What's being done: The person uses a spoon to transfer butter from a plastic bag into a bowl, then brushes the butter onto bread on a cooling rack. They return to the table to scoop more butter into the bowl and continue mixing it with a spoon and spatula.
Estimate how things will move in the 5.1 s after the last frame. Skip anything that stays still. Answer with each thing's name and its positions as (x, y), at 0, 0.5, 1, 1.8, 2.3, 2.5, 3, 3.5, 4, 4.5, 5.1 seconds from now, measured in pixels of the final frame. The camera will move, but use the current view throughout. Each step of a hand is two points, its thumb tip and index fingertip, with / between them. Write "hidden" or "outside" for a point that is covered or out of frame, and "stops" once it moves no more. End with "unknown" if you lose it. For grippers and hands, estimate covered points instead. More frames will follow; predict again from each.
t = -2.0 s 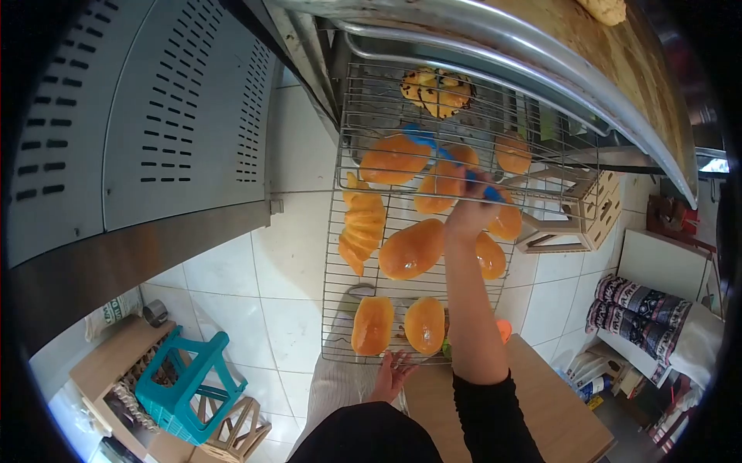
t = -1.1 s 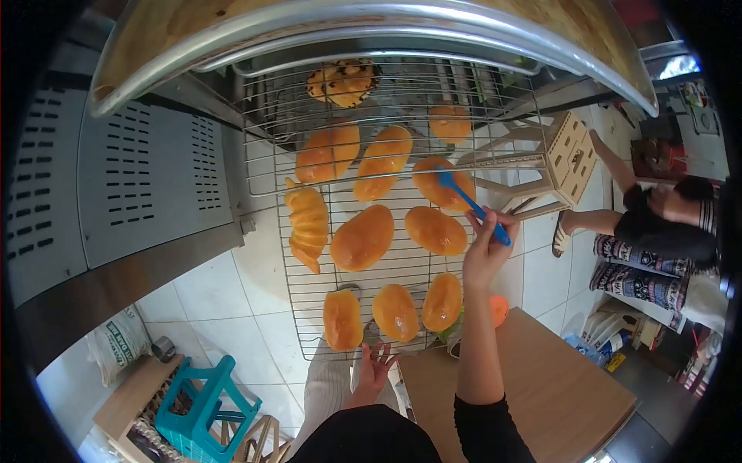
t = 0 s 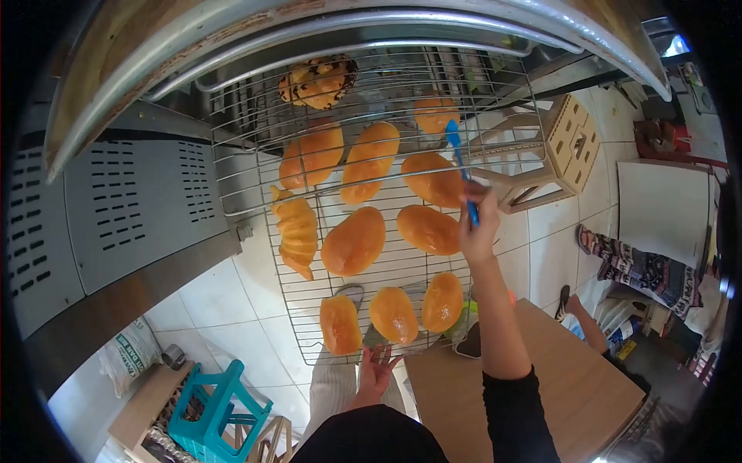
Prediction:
blue pastry brush: (464, 171) (473, 174) (446, 178) (459, 141) (517, 232) (507, 293) (487, 349) outside outside outside outside
wire cooling rack with bread: (373, 234) (375, 232) (373, 232) (376, 232) (379, 214) (398, 169) (450, 92) (425, 176) (425, 176) hidden hidden
left hand: (362, 347)/(372, 347) (364, 345)/(373, 347) (365, 345)/(373, 348) (365, 345)/(374, 349) (375, 336)/(383, 337) (370, 292)/(380, 291) (352, 147)/(357, 145) (365, 405)/(362, 382) outside/(402, 459) outside outside
right hand: (474, 191)/(476, 191) (474, 198)/(477, 188) (447, 208)/(447, 201) (464, 171)/(465, 161) (537, 259)/(530, 258) (535, 323)/(527, 320) (521, 389)/(515, 386) unknown

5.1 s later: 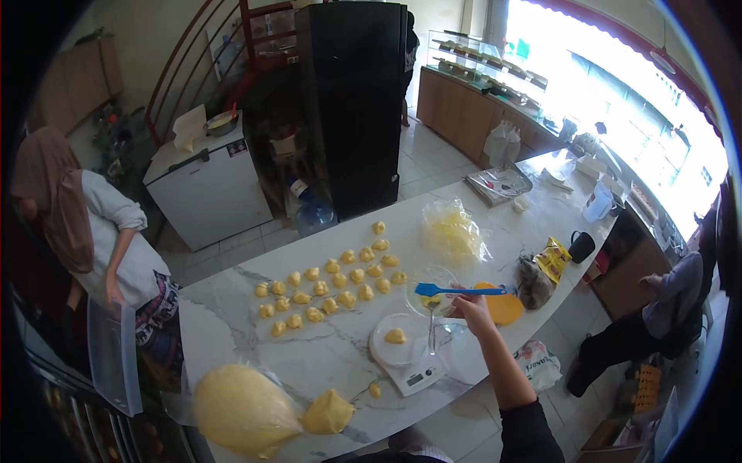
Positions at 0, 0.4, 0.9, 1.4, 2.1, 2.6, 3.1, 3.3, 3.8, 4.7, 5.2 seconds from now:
blue pastry brush: (464, 291) (477, 293) (481, 283) (481, 283) (458, 285) (459, 299) (460, 310) stops
small glass bowl: (432, 294) (459, 291) stops
metal spoon: (431, 328) (467, 316) (470, 308) (474, 304) (479, 298) (488, 281) (496, 256) (507, 218) (492, 155) (553, 181) (506, 250)
clear plastic bag of butter: (454, 233) (454, 233) (454, 233) (454, 233) (454, 233) (454, 233) (454, 233) (454, 233) (454, 235) (440, 226) (446, 224)
left hand: (311, 443)/(311, 441) (346, 454)/(345, 453) (385, 423)/(390, 417) (495, 267)/(494, 249) (463, 265)/(461, 264) (468, 296)/(470, 291) (472, 329)/(480, 320) (466, 326)/(480, 316) (438, 233)/(437, 216) (438, 182)/(445, 187) (464, 182)/(467, 181)
right hand: (453, 299)/(451, 285) (477, 293)/(473, 286) (465, 306)/(462, 313) (473, 299)/(471, 301) (479, 299)/(483, 304) (490, 290)/(492, 295) (503, 270)/(501, 273) (501, 241)/(500, 240) (485, 180)/(484, 185) (548, 207)/(543, 203) (514, 265)/(509, 263)

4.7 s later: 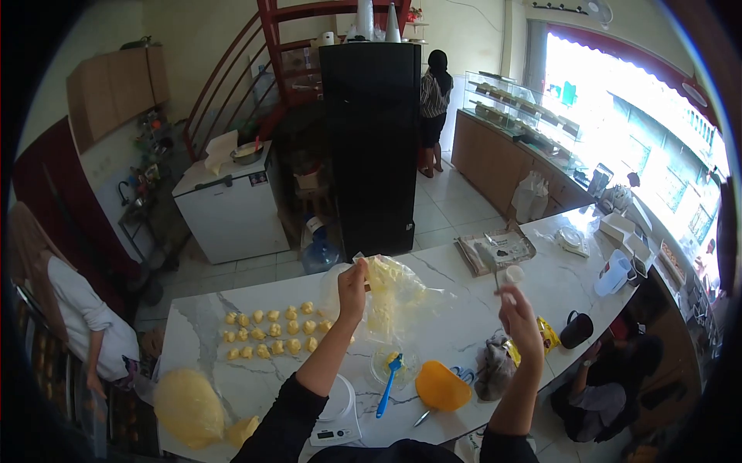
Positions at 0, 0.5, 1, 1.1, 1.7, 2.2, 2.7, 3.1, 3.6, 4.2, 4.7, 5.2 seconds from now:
metal spoon: (495, 272) (419, 343) (436, 323) (436, 317) (434, 317) (438, 312) (435, 301) (432, 295) (431, 298) (447, 298) (464, 309) (444, 312)
clear plastic bag of butter: (388, 296) (393, 298) (409, 299) (407, 299) (404, 308) (411, 314) (414, 317) (417, 305) (411, 303) (406, 298) stops
left hand: (361, 259)/(377, 262) (386, 262)/(400, 259) (389, 258)/(405, 257) (386, 260)/(401, 260) (407, 273)/(405, 260) (424, 288)/(421, 284) (435, 280)/(434, 281) (395, 262)/(398, 266) (395, 262)/(397, 263) (382, 253)/(388, 253) (367, 270)/(371, 270) (404, 297)/(402, 304)
right hand: (500, 299)/(496, 293) (435, 361)/(433, 356) (440, 342)/(435, 339) (441, 338)/(435, 335) (443, 327)/(441, 321) (445, 322)/(444, 316) (437, 313)/(435, 305) (450, 309)/(448, 305) (444, 303)/(442, 303) (463, 302)/(463, 304) (476, 319)/(472, 323) (455, 318)/(453, 319)

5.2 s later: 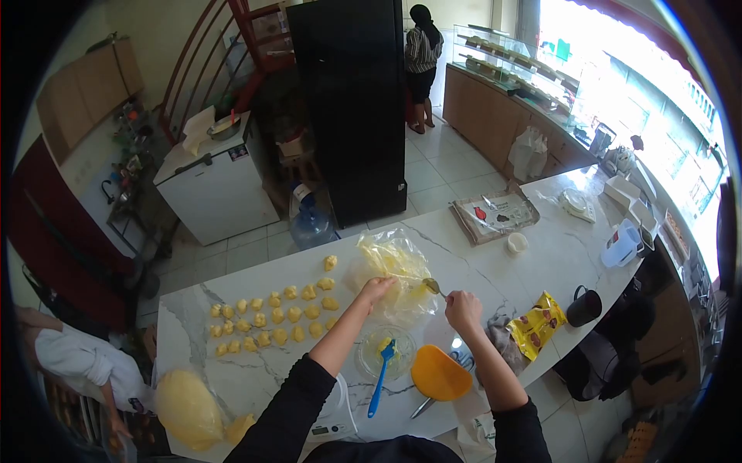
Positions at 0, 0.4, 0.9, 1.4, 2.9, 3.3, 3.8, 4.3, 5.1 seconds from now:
metal spoon: (439, 292) (430, 299) (433, 290) (425, 290) (450, 276) (434, 282) (438, 286) (426, 300) (408, 270)
left hand: (394, 275)/(392, 281) (400, 275)/(402, 285) (390, 272)/(399, 279) (378, 271)/(394, 275) (350, 272)/(383, 258) (401, 272)/(403, 271) (377, 266)/(407, 264) (377, 268)/(408, 267) (379, 248)/(377, 247)
right hand: (452, 298)/(450, 299) (444, 305)/(441, 306) (446, 297)/(444, 297) (441, 301)/(439, 301) (461, 285)/(459, 285) (449, 289)/(446, 290) (450, 295)/(449, 295) (442, 308)/(439, 310) (423, 273)/(420, 275)

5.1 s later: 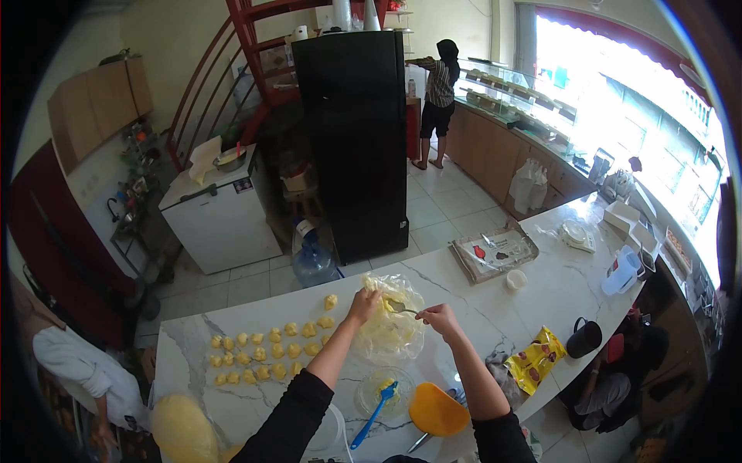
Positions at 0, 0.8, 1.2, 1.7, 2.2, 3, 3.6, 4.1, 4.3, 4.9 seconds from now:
metal spoon: (407, 310) (419, 324) (425, 310) (438, 356) (412, 393) (409, 400) (395, 406) (413, 400) stops
left hand: (378, 289)/(377, 287) (372, 298)/(380, 286) (367, 304)/(371, 296) (353, 348)/(345, 338) (357, 425)/(352, 426) (359, 425)/(358, 425) (348, 424)/(352, 415) (366, 428)/(367, 413) (379, 431)/(371, 406) (356, 317)/(345, 307)
right hand: (421, 313)/(418, 315) (433, 329)/(431, 330) (435, 322)/(429, 325) (452, 365)/(448, 364) (422, 406)/(422, 402) (418, 415)/(417, 414) (415, 416)/(410, 410) (425, 409)/(425, 402) (434, 393)/(433, 388) (429, 331)/(431, 328)

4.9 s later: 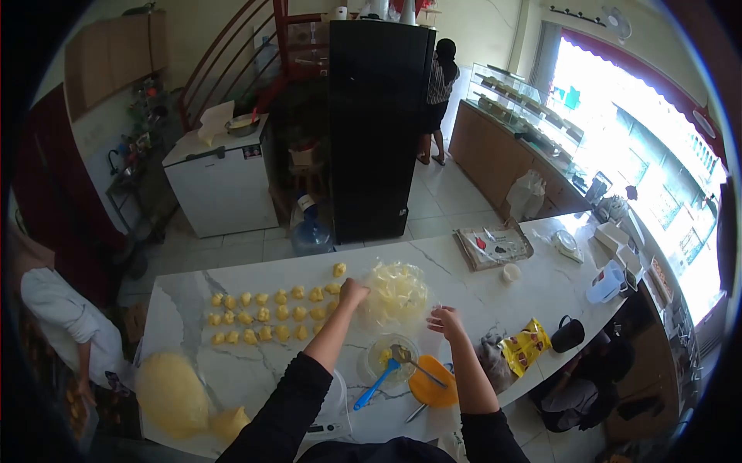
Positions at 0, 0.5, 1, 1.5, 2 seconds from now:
blue pastry brush: (377, 383) (377, 383) (377, 383) (377, 383) (409, 320)
small glass bowl: (392, 358) (392, 358) (392, 358) (392, 358) (410, 304)
metal spoon: (419, 367) (419, 367) (419, 367) (419, 367) (437, 303)
clear plastic bag of butter: (395, 296) (398, 297) (358, 310) (244, 392) (245, 458)
left hand: (365, 286)/(354, 277) (397, 285)/(402, 279) (350, 313)/(360, 298) (229, 389)/(235, 375) outside/(233, 444)
right hand: (434, 306)/(434, 305) (405, 288)/(413, 276) (390, 317)/(402, 289) (395, 380)/(383, 383) (424, 313)/(415, 315)

